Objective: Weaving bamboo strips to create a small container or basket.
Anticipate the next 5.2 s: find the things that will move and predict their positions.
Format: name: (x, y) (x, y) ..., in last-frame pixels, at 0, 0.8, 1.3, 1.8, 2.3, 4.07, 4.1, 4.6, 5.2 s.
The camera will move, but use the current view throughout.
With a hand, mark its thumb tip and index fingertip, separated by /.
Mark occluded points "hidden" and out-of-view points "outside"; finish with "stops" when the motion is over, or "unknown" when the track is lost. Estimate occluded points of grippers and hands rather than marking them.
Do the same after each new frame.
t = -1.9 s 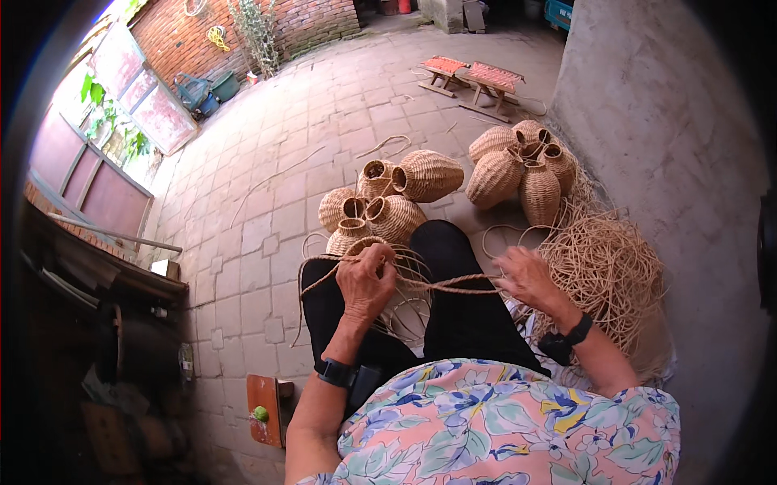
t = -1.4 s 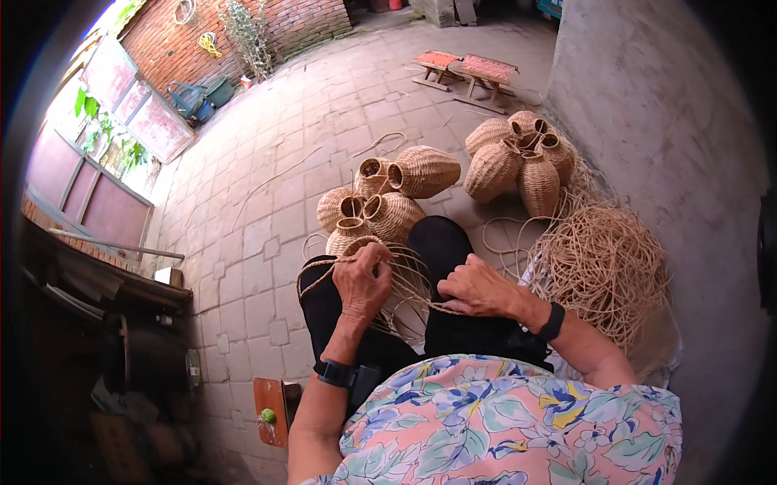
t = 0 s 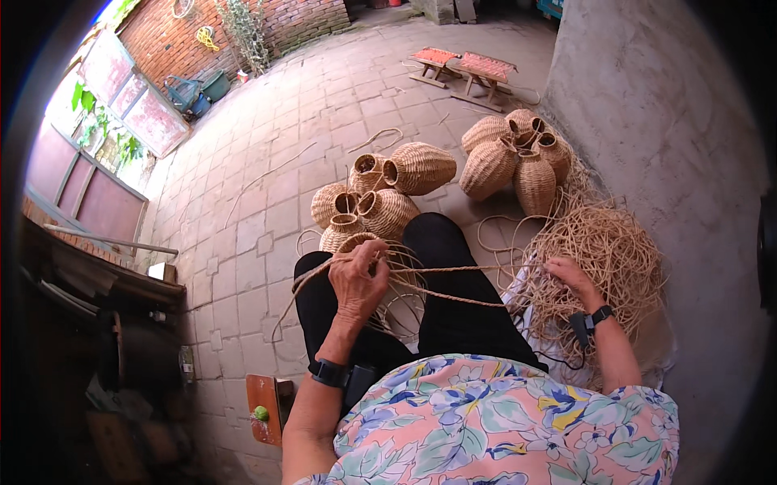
small unfinished woven basket: (361, 252) (360, 254) (365, 251) (365, 253) (368, 253) (375, 260) (375, 259) (373, 257) (369, 253)
long twisted weaving strand: (459, 269) (455, 268) (458, 288) (445, 267) (465, 265) (395, 269) (395, 269) (390, 270) (400, 271)
left hand: (379, 258)/(381, 249) (356, 259)/(356, 230) (361, 255)/(363, 232) (364, 258)/(367, 239) (371, 262)/(374, 241) (373, 266)/(379, 242) (372, 265)/(380, 242) (373, 262)/(383, 237) (373, 261)/(375, 237)
right hand: (543, 268)/(539, 274) (550, 263)/(551, 271) (506, 254)/(505, 249) (491, 271)/(496, 273) (537, 247)/(539, 236) (398, 275)/(394, 269) (397, 276)/(393, 270) (393, 277)/(388, 271) (415, 277)/(418, 274)

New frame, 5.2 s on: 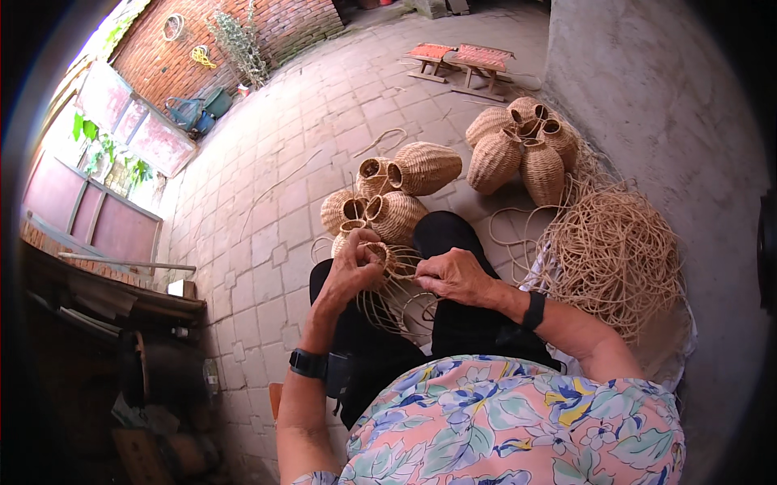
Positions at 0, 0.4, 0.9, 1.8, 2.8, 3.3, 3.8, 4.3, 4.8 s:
long twisted weaving strand: (406, 276) (351, 281) (396, 270) (389, 275) (336, 274) (331, 266) (373, 268) (374, 258) (362, 290)
left hand: (378, 268)/(379, 244) (226, 292)/(220, 287) (275, 310)/(270, 294) (253, 317)/(244, 303) (263, 328)/(259, 322) (358, 287)/(361, 281) (388, 281)/(384, 277) (387, 274)/(377, 275) (396, 278)/(385, 265)
right hand: (420, 282)/(424, 278) (443, 285)/(435, 275) (448, 274)/(452, 272) (445, 281)/(449, 277) (372, 259)/(381, 251) (370, 263)/(370, 261) (407, 287)/(406, 290) (407, 277)/(411, 270) (402, 280)/(398, 275)

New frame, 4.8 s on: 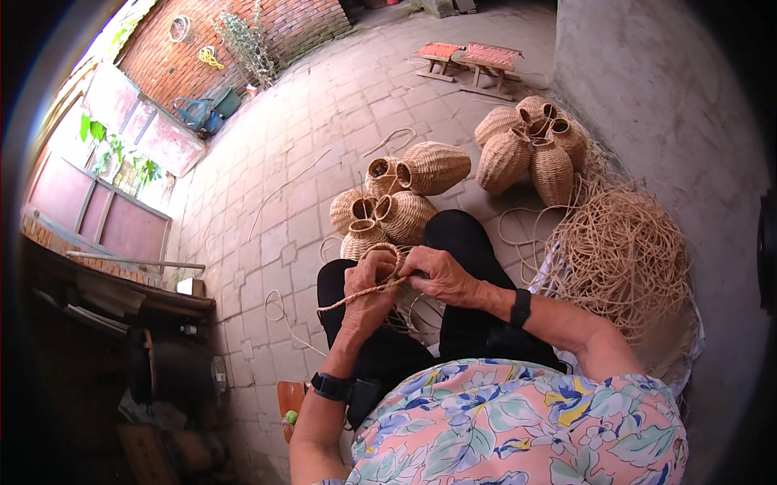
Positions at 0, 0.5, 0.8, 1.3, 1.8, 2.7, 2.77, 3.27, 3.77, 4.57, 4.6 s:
small unfinished woven basket: (382, 262) (380, 262) (382, 267) (384, 269) (382, 259) (371, 255) stops
long twisted weaving strand: (370, 290) (368, 284) (368, 268) (387, 253) (372, 285) (409, 274) (419, 277) (454, 284) (455, 276) (464, 270) (466, 270)
left hand: (404, 279)/(393, 265) (394, 281)/(391, 264) (394, 276)/(398, 254) (395, 271)/(412, 257) (411, 287)/(413, 266) (381, 259)/(375, 246) (380, 260)/(375, 246) (388, 262)/(384, 249) stops
right hand: (410, 280)/(406, 275) (408, 275)/(405, 270) (414, 275)/(410, 268) (414, 286)/(413, 282) (430, 289)/(428, 280) (438, 295)/(440, 281) (459, 298)/(457, 283) (459, 266)/(461, 259) (497, 280)/(507, 276) (549, 269)/(553, 268) (563, 267)/(566, 266)

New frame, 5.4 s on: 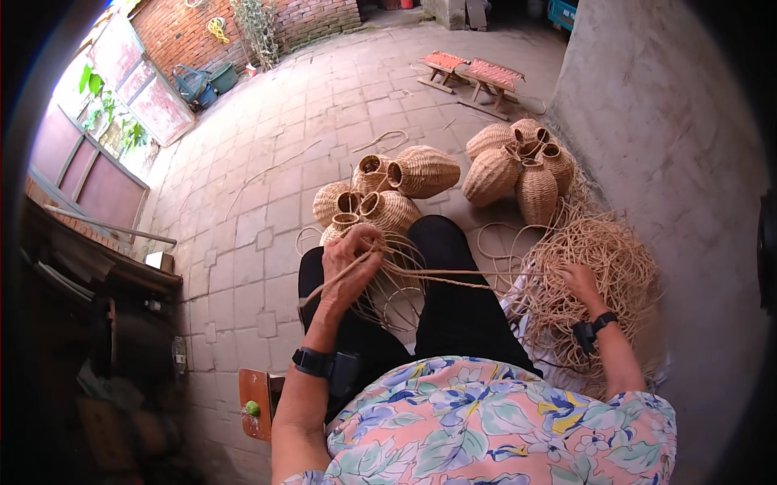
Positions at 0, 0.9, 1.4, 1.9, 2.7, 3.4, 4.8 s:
long twisted weaving strand: (459, 273) (456, 274) (451, 284) (392, 276) (393, 266) (386, 260) (368, 266)
left hand: (378, 256)/(378, 238) (375, 262)/(374, 245) (358, 252)/(366, 240) (362, 260)/(368, 246) (379, 264)/(378, 249) (375, 259)/(385, 235) (345, 275)/(347, 255)
right hand: (564, 274)/(569, 278) (560, 274)/(563, 278) (524, 258)/(524, 253) (396, 282)/(401, 283) (401, 267)/(404, 265) (391, 268)/(397, 262) (392, 272)/(403, 272)

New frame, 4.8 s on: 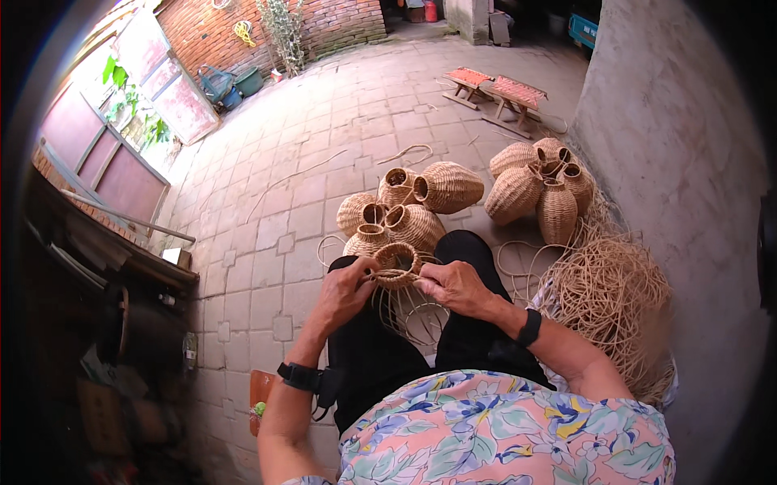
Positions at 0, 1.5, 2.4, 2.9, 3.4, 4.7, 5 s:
long twisted weaving strand: (395, 276) (396, 268) (379, 264) (386, 266) (401, 254) stops
left hand: (371, 284)/(374, 265) (246, 274)/(246, 274) (385, 289)/(383, 277) (400, 281)/(398, 276) (406, 278)/(398, 276) (394, 262)/(402, 265) (394, 263)/(406, 258)
right hand: (417, 284)/(428, 284) (464, 287)/(464, 285) (392, 254)/(392, 252) (420, 271)/(421, 283) (432, 276)/(435, 277) (425, 284)/(431, 281) (417, 281)/(425, 275)

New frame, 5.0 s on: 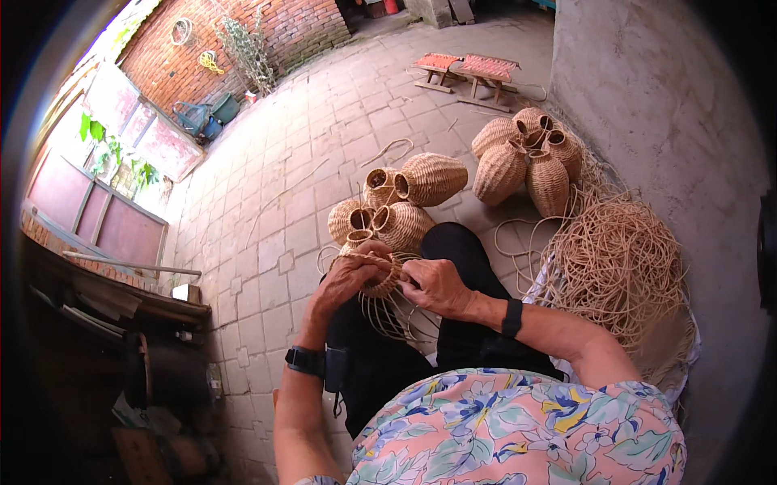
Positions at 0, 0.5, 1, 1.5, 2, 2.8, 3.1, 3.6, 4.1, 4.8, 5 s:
small unfinished woven basket: (380, 275) (382, 274) (380, 277) (379, 278) (381, 277) (378, 276) (378, 276) (362, 280) (360, 287) stops
long twisted weaving strand: (376, 261) (378, 267) (371, 274) (371, 270) (372, 259) (363, 276) (363, 275) (329, 272) (324, 293) (337, 288) (336, 289)
left hand: (377, 270)/(389, 263) (382, 279)/(393, 263) (383, 280)/(391, 264) (387, 277)/(391, 258) (389, 271)/(402, 268) (394, 273)/(390, 262) (389, 275)/(392, 261) (353, 261)/(355, 249) (354, 278)/(355, 268) (367, 277)/(364, 267) (365, 274)/(363, 266)
right hand: (401, 285)/(409, 278) (411, 282)/(415, 277) (400, 286)/(404, 278) (402, 282)/(400, 276) (416, 294)/(414, 286) (418, 303)/(419, 298) (414, 305)/(417, 294) (379, 267)/(374, 260) (394, 279)/(399, 272) stops

